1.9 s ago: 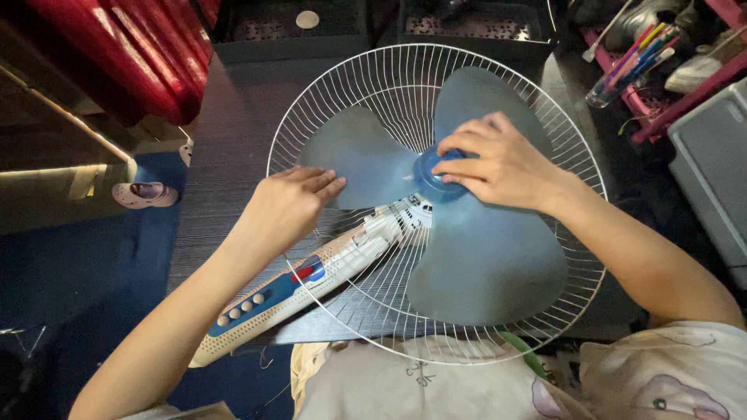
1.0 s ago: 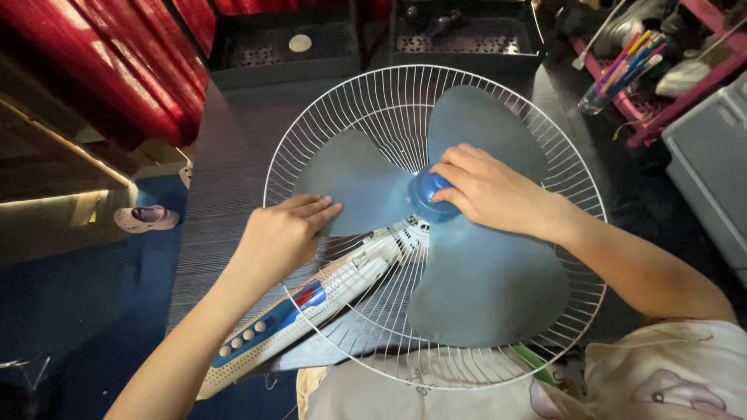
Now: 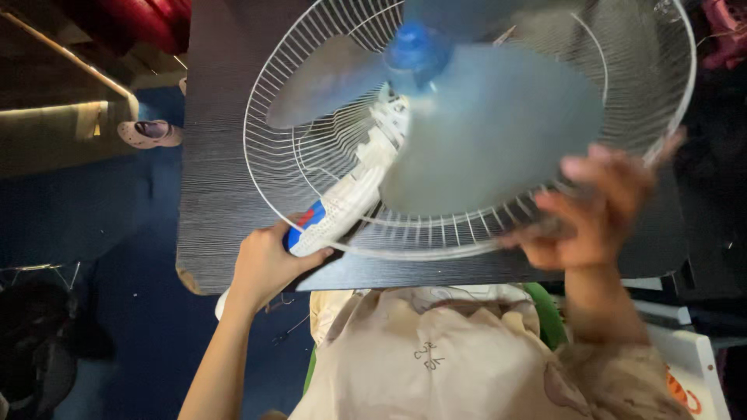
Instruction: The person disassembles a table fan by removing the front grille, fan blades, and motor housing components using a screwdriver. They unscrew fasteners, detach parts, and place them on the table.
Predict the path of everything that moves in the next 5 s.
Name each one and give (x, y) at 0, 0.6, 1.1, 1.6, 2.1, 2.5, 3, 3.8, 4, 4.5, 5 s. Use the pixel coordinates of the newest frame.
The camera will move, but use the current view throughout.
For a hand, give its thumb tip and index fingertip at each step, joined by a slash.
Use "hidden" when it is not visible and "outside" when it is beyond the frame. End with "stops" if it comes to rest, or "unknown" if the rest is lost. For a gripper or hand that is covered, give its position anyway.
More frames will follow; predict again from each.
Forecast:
table fan with blue blades and white wire grille: (414, 117) (384, 102) (391, 92) (397, 94) (399, 96) (396, 97) stops
black-handled screwdriver: hidden (520, 125) (520, 119) (469, 200) (427, 175) (404, 179) (400, 181) (404, 176) stops
left hand: (328, 255)/(304, 219) (327, 245)/(305, 217) (375, 176)/(367, 142) (381, 182)/(382, 158) (384, 189)/(383, 154) (382, 187)/(382, 161) (379, 185)/(377, 159) (378, 187)/(376, 173) (373, 187)/(373, 166) (378, 189)/(373, 177) (378, 189)/(378, 163)
right hand: (505, 229)/(545, 192) (556, 68)/(596, 11) (500, 145)/(490, 126) (487, 212)/(491, 200) (436, 184)/(442, 176) (407, 201)/(411, 190) (381, 175)/(384, 180) (399, 183)/(402, 164) (408, 180)/(394, 178) (398, 181)/(420, 166) (403, 197)/(405, 176)

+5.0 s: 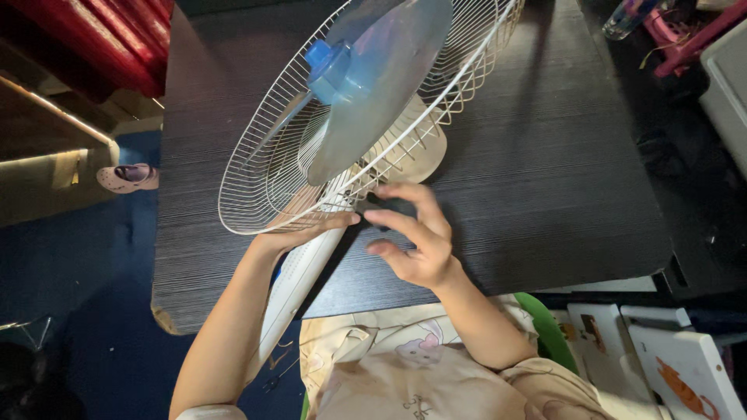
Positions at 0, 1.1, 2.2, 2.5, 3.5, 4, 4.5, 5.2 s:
left hand: (355, 224)/(353, 197) (342, 208)/(344, 191) (347, 220)/(345, 188) (349, 220)/(343, 188) (331, 205)/(338, 190) (334, 209)/(337, 198) (340, 211)/(339, 197) (343, 213)/(343, 187)
right hand: (376, 234)/(375, 215) (378, 231)/(384, 214) (392, 223)/(396, 216) (393, 222)/(394, 219) (374, 239)/(395, 224) (377, 236)/(387, 219) (381, 224)/(388, 216) (379, 229)/(386, 219)

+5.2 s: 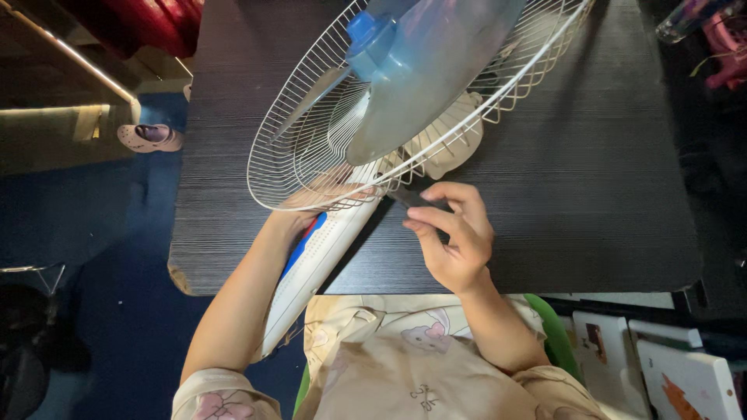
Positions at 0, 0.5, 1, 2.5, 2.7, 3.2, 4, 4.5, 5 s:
table fan with blue blades and white wire grille: (394, 113) (402, 111) (387, 124) (399, 128) (399, 127) (395, 127) stops
black-handled screwdriver: (417, 203) (417, 205) (432, 209) (456, 208) (453, 209) (445, 204) stops
left hand: (368, 192)/(369, 166) (370, 190)/(378, 178) (364, 185)/(368, 178) (376, 209)/(385, 192) (375, 209)/(385, 191) (373, 207)/(384, 190) (371, 205)/(373, 176) (371, 206)/(379, 175) (371, 206)/(379, 178)
right hand: (408, 213)/(417, 204) (408, 217)/(420, 206) (424, 218)/(436, 213) (449, 222)/(466, 209) (451, 213)/(463, 210) (456, 212)/(461, 203) (450, 212)/(456, 202) (443, 212)/(453, 205) (448, 215)/(450, 207)

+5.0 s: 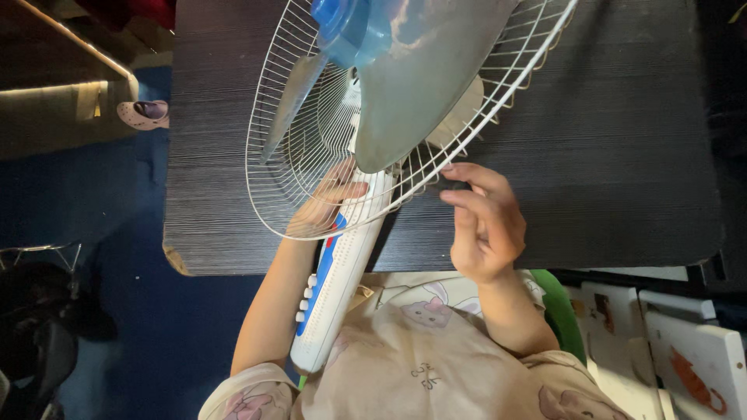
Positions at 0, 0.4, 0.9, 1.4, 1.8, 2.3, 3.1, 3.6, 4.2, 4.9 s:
table fan with blue blades and white wire grille: (386, 102) (387, 99) (388, 99) (386, 95) (383, 96) (376, 88) (369, 99) stops
left hand: (366, 189)/(376, 158) (366, 188)/(378, 159) (365, 189)/(366, 156) (362, 185)/(368, 155) (368, 184)/(353, 156) (425, 227)/(422, 165) (409, 194)/(411, 151) (412, 192)/(403, 150) (409, 191)/(403, 160) (413, 193)/(407, 151)
right hand: (445, 200)/(448, 192) (448, 200)/(455, 190) (431, 209)/(446, 196) (447, 194)/(450, 182) (447, 198)/(452, 188) (449, 205)/(446, 201) (441, 201)/(448, 185) (422, 211)/(429, 192) (429, 208)/(435, 188) (432, 209)/(435, 192)

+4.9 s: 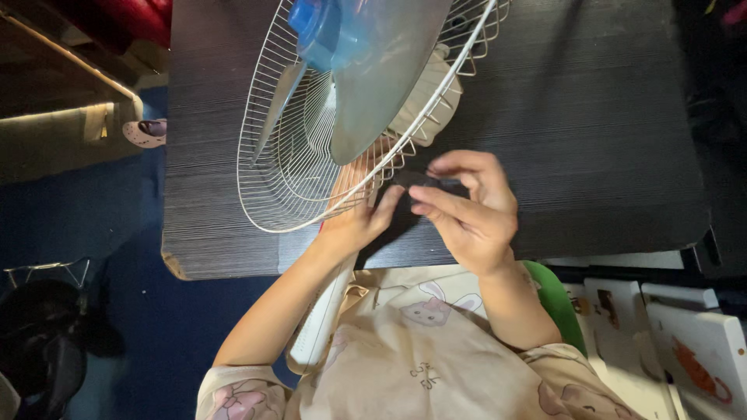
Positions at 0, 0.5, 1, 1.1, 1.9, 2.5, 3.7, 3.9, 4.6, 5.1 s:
black-handled screwdriver: (425, 182) (424, 182) (426, 189) (424, 188) (428, 181) (416, 192) (459, 189) (468, 194) (471, 207) (470, 212)
left hand: (403, 188)/(394, 148) (404, 191)/(394, 151) (405, 195)/(396, 159) (404, 196)/(397, 164) (383, 185)/(373, 154) (372, 179)/(366, 159) (362, 176)/(361, 157) (367, 176)/(365, 161) (361, 188)/(365, 163) (378, 180)/(368, 161)
right hand: (419, 201)/(420, 183) (436, 189)/(432, 174) (416, 215)/(420, 190) (424, 202)/(422, 188) (440, 197)/(439, 182) (435, 206)/(425, 202) (460, 188)/(507, 151) (481, 182)/(529, 151) (484, 180)/(504, 167) (484, 181)/(501, 171)

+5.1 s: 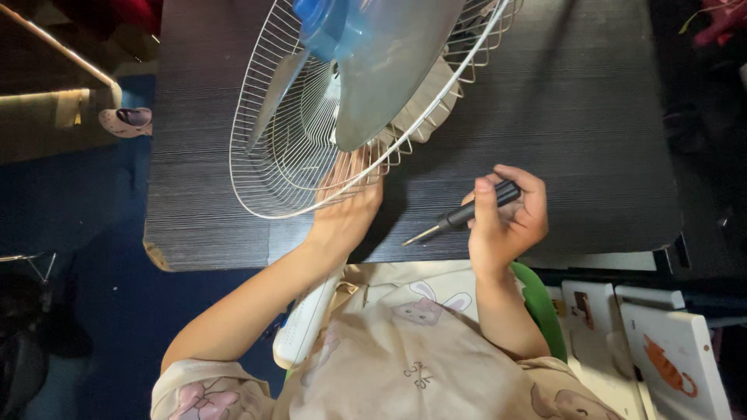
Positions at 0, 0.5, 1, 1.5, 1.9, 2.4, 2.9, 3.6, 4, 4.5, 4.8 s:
table fan with blue blades and white wire grille: (364, 91) (368, 93) (370, 92) (370, 96) (373, 90) (372, 99) stops
black-handled screwdriver: (467, 211) (465, 214) (424, 223) (412, 217) hidden hidden hidden hidden hidden hidden (471, 192)
left hand: (376, 176)/(366, 157) (374, 174)/(368, 159) (373, 177)/(371, 164) (376, 212)/(365, 177) (358, 183)/(351, 160) (357, 182)/(365, 157) (355, 182)/(362, 153) (357, 184)/(359, 155) (356, 186)/(358, 158) (357, 186)/(351, 157) (354, 185)/(348, 155)
right hand: (482, 180)/(499, 171) (480, 181)/(494, 174) (409, 171)/(401, 159) (381, 179)/(381, 164) (389, 176)/(378, 155) (389, 180)/(374, 158) (396, 181)/(375, 160) (398, 179)/(381, 164) (396, 183)/(380, 161) (402, 178)/(384, 167) (444, 152)/(439, 142)

